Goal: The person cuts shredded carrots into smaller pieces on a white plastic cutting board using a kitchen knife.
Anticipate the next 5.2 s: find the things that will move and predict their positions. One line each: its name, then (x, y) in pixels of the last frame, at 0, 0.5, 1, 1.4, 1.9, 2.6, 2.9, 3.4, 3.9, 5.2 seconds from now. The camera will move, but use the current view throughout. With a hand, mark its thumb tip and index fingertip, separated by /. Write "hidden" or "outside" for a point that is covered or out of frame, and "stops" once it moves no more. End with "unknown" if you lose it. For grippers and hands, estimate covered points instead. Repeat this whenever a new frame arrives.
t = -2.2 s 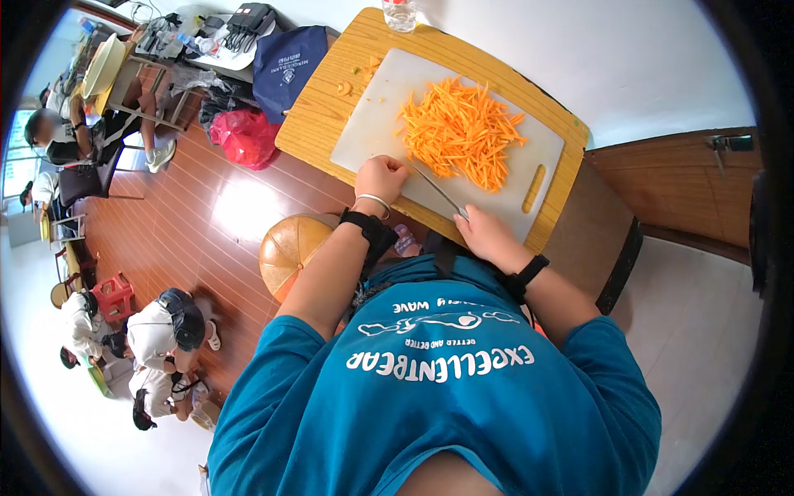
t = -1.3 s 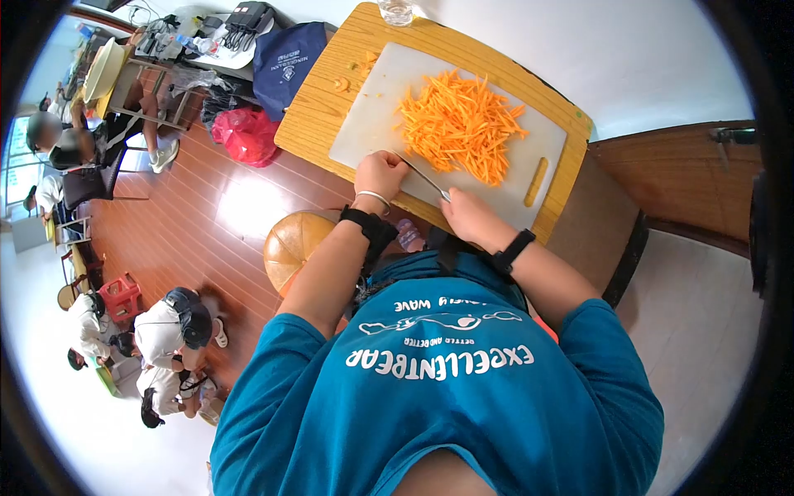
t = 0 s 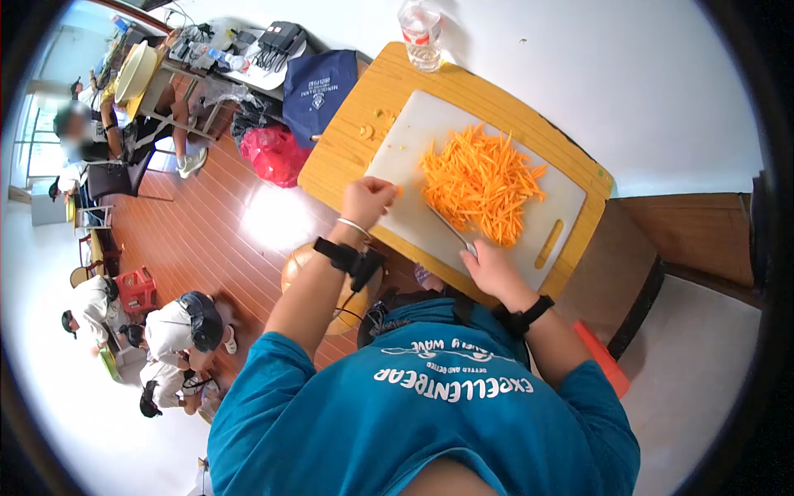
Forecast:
small kitchen knife: (454, 231) (443, 227) (437, 225) (443, 235) (438, 229) (448, 239) (439, 233) (437, 229) hidden (438, 232)
small carrot piece: (397, 191) (413, 208) stops
left hand: (395, 186)/(391, 192) (415, 212)/(412, 209) stops
right hand: (460, 254)/(473, 256) (450, 251)/(462, 255) (444, 252)/(458, 254) (449, 258)/(462, 262) (448, 256)/(461, 260) (456, 265)/(469, 269) (448, 256)/(461, 260) (448, 254)/(460, 257) unknown

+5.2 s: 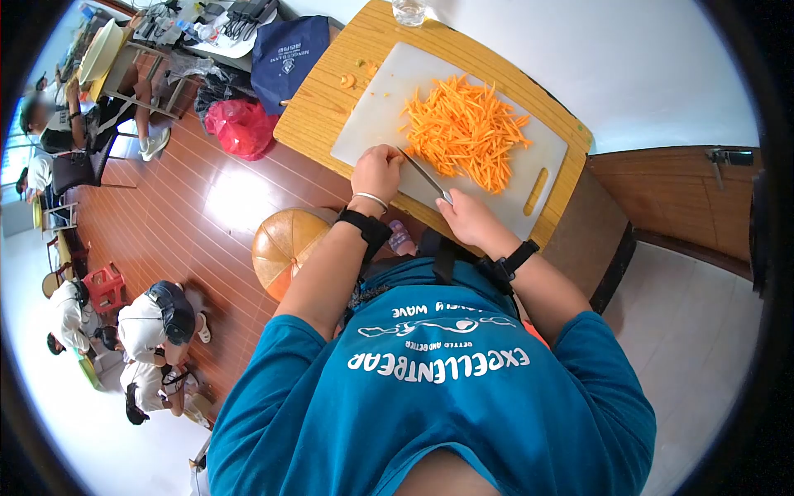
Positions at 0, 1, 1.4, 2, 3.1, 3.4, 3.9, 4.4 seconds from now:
small kitchen knife: (427, 177) (424, 176) (441, 196) (435, 178) (430, 169) (429, 172) (444, 188) (427, 171)
right hand: (440, 201)/(451, 206) (435, 198)/(448, 205) (455, 218)/(467, 225) (446, 200)/(457, 206) (442, 193)/(454, 197) (441, 195)/(453, 201) (457, 214)/(469, 219) (438, 195)/(451, 201)

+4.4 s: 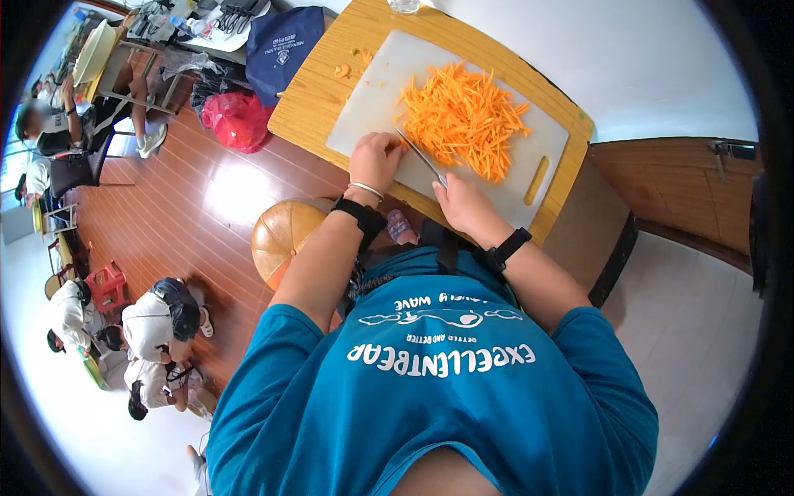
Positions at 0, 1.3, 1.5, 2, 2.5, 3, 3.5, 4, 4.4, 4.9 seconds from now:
small kitchen knife: (424, 160) (423, 158) (429, 165) (424, 162) (437, 177) (424, 162) stops
right hand: (436, 185)/(450, 190) (433, 182)/(445, 188) (439, 191)/(452, 198) (436, 188)/(450, 195) (450, 204)/(463, 207) (436, 187)/(449, 192) stops

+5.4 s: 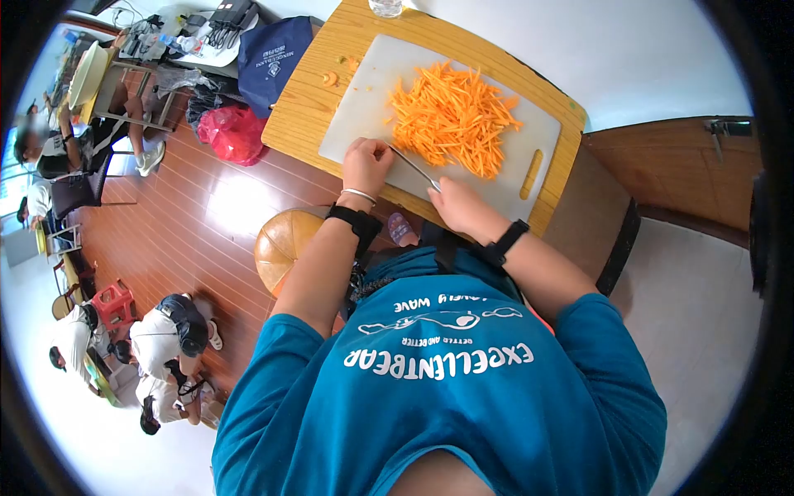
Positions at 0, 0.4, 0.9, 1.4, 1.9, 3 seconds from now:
small kitchen knife: (417, 169) (414, 167) (406, 161) (453, 163) (435, 165) (487, 126)
left hand: (389, 150)/(383, 149) (387, 154)/(383, 152) (387, 153)/(383, 151) (387, 151)/(383, 149) (438, 158)/(429, 142) (469, 128)/(447, 77)
right hand: (429, 191)/(440, 195) (428, 190)/(441, 194) (422, 187)/(435, 191) (462, 196)/(474, 200) (445, 194)/(451, 210) (495, 156)/(501, 153)

